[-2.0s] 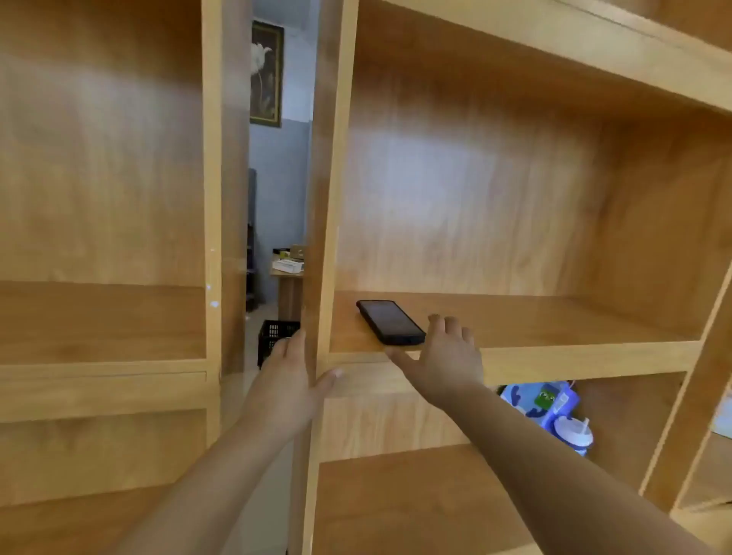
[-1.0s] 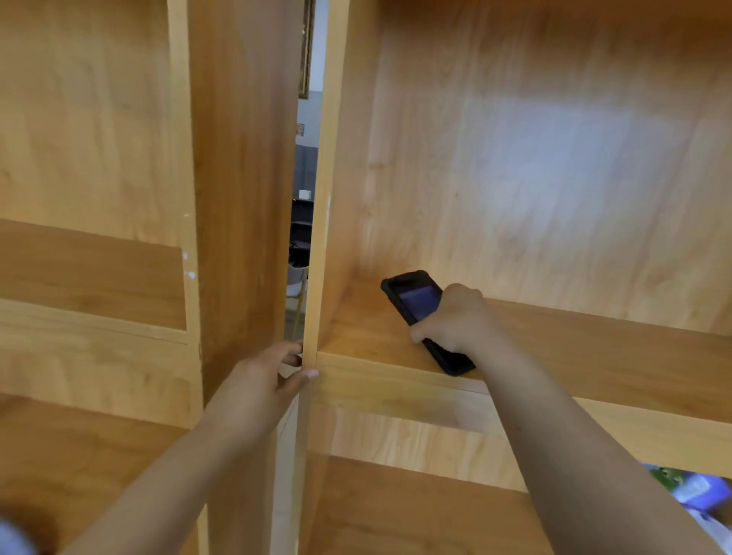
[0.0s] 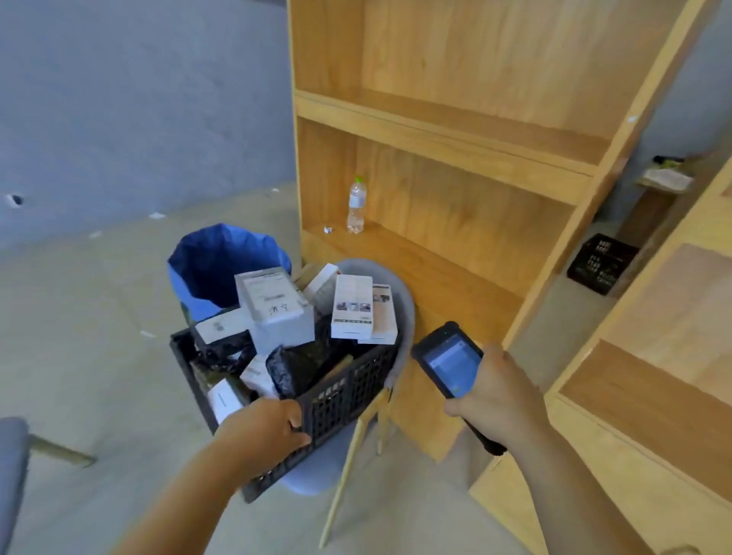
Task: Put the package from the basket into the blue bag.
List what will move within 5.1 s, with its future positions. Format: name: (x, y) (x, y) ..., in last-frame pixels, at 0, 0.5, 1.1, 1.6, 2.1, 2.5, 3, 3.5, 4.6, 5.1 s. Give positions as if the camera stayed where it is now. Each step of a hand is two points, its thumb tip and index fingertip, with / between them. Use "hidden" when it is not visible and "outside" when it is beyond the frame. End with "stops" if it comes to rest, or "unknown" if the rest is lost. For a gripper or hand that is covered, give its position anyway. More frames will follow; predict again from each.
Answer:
black mobile phone: (460, 378) (346, 342) (324, 295) (288, 304) (271, 312) (254, 295) (199, 270) (171, 256) (204, 264) (190, 293)
gray box with shipping label: (274, 309) (274, 309) (274, 309) (270, 313) (254, 294) (196, 249) (161, 231) (157, 229) (197, 236) (207, 275)
left hand: (311, 430)/(302, 422) (224, 381)/(217, 383) (242, 293)/(237, 309) (250, 298)/(255, 314) (233, 291)/(236, 290) (180, 255)/(176, 248) (155, 244)/(140, 229) (148, 236)/(143, 225) (189, 242)/(193, 231) (197, 286)/(213, 267)
right hand: (441, 405)/(476, 363) (335, 362)/(361, 330) (306, 309)/(338, 291) (264, 304)/(309, 310) (250, 319)/(290, 314) (237, 312)/(277, 284) (189, 289)/(217, 260) (158, 271)/(195, 251) (193, 272)/(223, 265) (178, 306)/(204, 290)

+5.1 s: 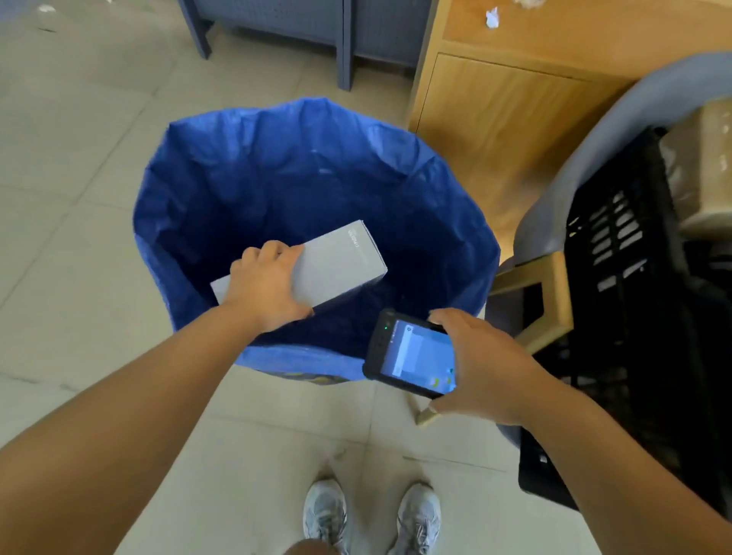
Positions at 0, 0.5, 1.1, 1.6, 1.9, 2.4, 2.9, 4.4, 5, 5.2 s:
black mobile phone: (426, 360) (375, 425) outside (376, 382) (365, 358) (363, 356) (389, 357) outside outside outside
gray box with shipping label: (315, 271) (289, 329) (298, 464) (269, 401) (288, 385) (264, 384) (261, 428) stops
left hand: (315, 309)/(299, 243) (287, 365)/(266, 290) (306, 502)/(289, 414) (286, 398)/(252, 366) (296, 386)/(261, 368) (279, 386)/(252, 375) (291, 386)/(275, 382) outside outside outside
right hand: (428, 407)/(426, 323) (381, 470)/(382, 402) outside/(462, 523) (369, 420)/(397, 371) (361, 392)/(380, 346) (360, 384)/(375, 343) (386, 392)/(405, 347) outside outside outside

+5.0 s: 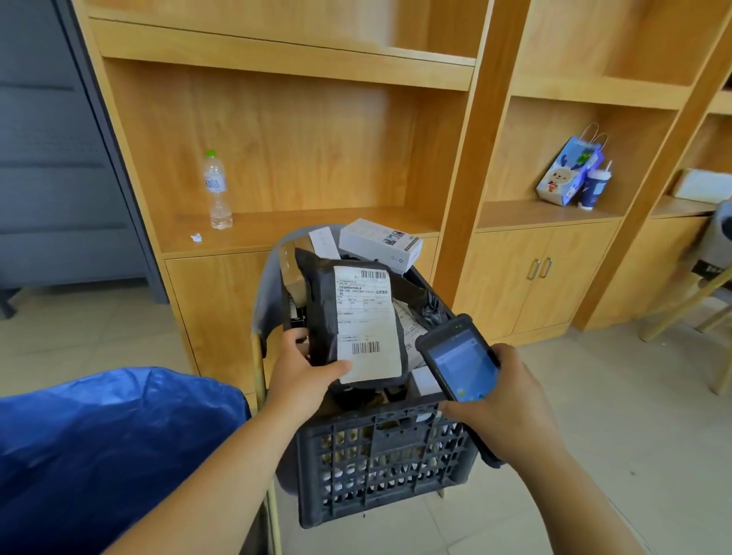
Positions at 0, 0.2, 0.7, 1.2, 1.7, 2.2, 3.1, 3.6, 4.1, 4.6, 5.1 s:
black mobile phone: (465, 375) (431, 382) (297, 441) (240, 449) (151, 472) (143, 479) (168, 467) (198, 422) (383, 367) (434, 367) (438, 370)
black plastic package with white label: (357, 323) (306, 323) (159, 377) (93, 414) outside outside outside stops
left hand: (349, 362)/(312, 329) (303, 374)/(271, 340) (150, 449)/(101, 419) (82, 485)/(25, 466) outside outside outside (117, 488)/(109, 492) (280, 387)/(276, 387) (338, 356)/(329, 358) (336, 344)/(323, 341)
right hand: (441, 403)/(483, 352) (419, 425)/(449, 345) (296, 483)/(303, 401) (241, 497)/(246, 405) (146, 514)/(159, 429) (146, 507)/(152, 458) (167, 493)/(177, 444) (190, 460)/(214, 393) (365, 402)/(405, 336) (416, 393)/(452, 350) (421, 398)/(458, 351)

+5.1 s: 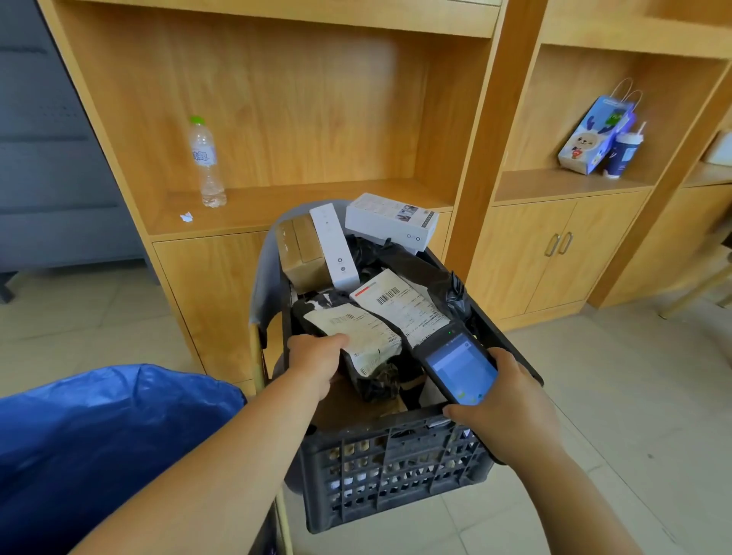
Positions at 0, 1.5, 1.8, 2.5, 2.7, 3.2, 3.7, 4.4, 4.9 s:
black mobile phone: (462, 373) (156, 499) (170, 492) (171, 465) (170, 468) (173, 467) (170, 455) (363, 419) (486, 350)
crinkled black package with white label: (352, 341) (9, 450) (49, 522) outside outside outside outside stops
left hand: (343, 339)/(328, 335) outside outside (88, 551)/outside outside outside (81, 533)/(69, 535) (244, 438)/(240, 435) (382, 338)/(360, 326)
right hand: (444, 406)/(485, 350) outside/(173, 454) outside/(184, 439) (176, 489)/(177, 432) (179, 485)/(177, 440) (174, 490)/(176, 441) (169, 491)/(181, 427) (352, 470)/(381, 376) (468, 381)/(511, 330)

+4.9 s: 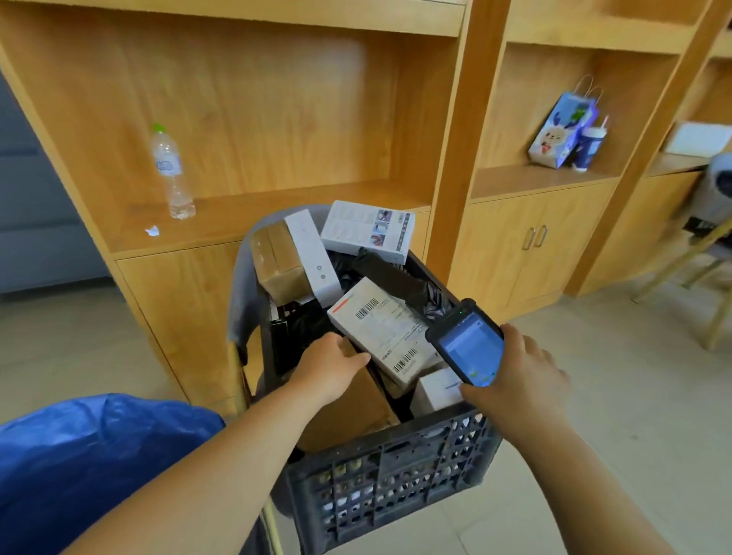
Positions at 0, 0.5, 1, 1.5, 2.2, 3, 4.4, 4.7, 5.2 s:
black mobile phone: (476, 352) (474, 363) (477, 360) (415, 375) (190, 535) (141, 534) (165, 495) (150, 486) (191, 486)
white box with red stripe: (383, 328) (387, 322) (366, 323) (250, 350) outside outside (195, 540) stops
left hand: (368, 348)/(344, 336) (379, 325)/(367, 315) (369, 321)/(350, 312) (231, 376)/(213, 340) outside outside outside outside (81, 524)/(78, 524)
right hand: (460, 386)/(500, 331) (455, 385)/(496, 341) (458, 388)/(500, 342) (400, 426)/(442, 341) outside/(208, 468) outside/(157, 464) (168, 522)/(171, 471) (160, 518)/(161, 460) (183, 550)/(212, 446)

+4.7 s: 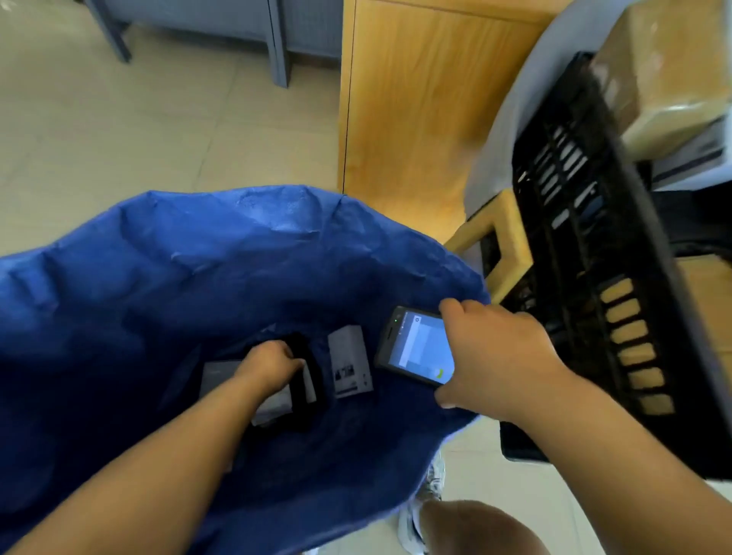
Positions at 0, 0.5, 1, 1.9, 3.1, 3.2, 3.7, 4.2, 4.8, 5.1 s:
black mobile phone: (426, 348) (707, 483) outside outside outside outside outside outside outside outside
brown cardboard box with white label: (709, 303) (709, 303) (709, 303) (713, 341) outside outside outside (636, 185) (473, 235) (383, 283)
left hand: (302, 359)/(290, 364) (388, 375)/(372, 367) outside outside outside outside outside outside/(648, 273) (563, 493)/(449, 342) (429, 475)/(316, 369)
right hand: (435, 389)/(447, 326) outside outside outside outside outside outside outside outside outside

